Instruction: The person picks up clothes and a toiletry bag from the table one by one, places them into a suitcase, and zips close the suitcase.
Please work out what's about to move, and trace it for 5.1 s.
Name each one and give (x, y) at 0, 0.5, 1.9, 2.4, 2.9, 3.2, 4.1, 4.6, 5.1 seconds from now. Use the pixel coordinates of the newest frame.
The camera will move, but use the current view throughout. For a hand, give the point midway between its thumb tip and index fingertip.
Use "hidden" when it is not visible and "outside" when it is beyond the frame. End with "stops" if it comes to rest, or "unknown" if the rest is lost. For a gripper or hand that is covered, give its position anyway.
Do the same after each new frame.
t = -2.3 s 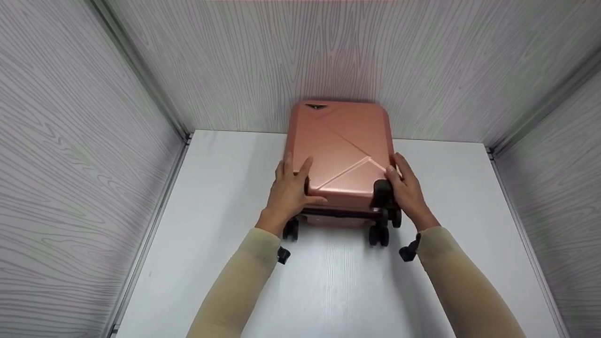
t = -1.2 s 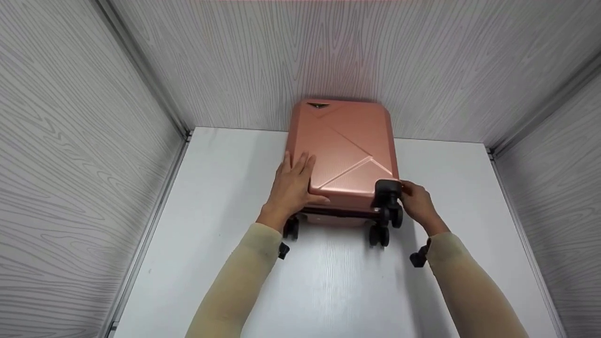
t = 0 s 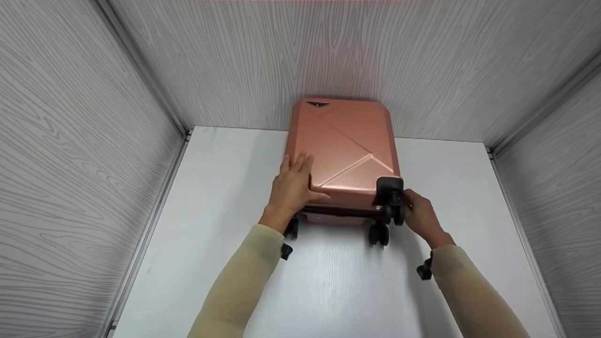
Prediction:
right hand: (394, 197) (394, 203) (388, 203) (387, 206) (382, 207) (381, 207) (373, 217) (367, 222) (365, 220)

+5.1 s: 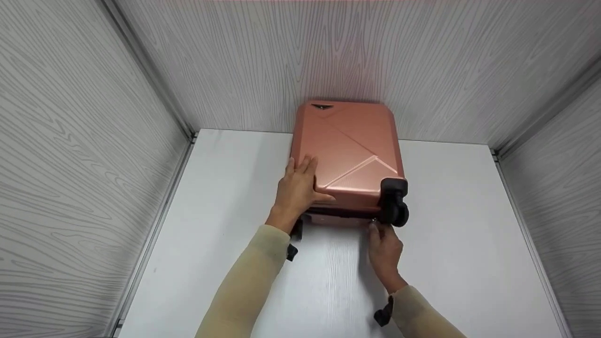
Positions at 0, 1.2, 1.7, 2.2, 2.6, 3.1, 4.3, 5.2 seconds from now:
right hand: (368, 221) (356, 221) (351, 220) (345, 220) (342, 221) (338, 221) (332, 221) (330, 221)

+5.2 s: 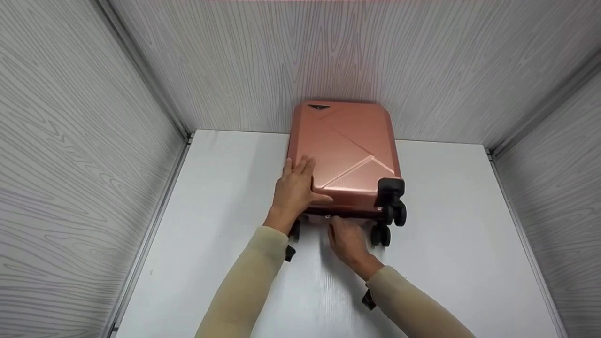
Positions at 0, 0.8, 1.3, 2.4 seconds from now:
right hand: (327, 221) (328, 220) (340, 206) unknown

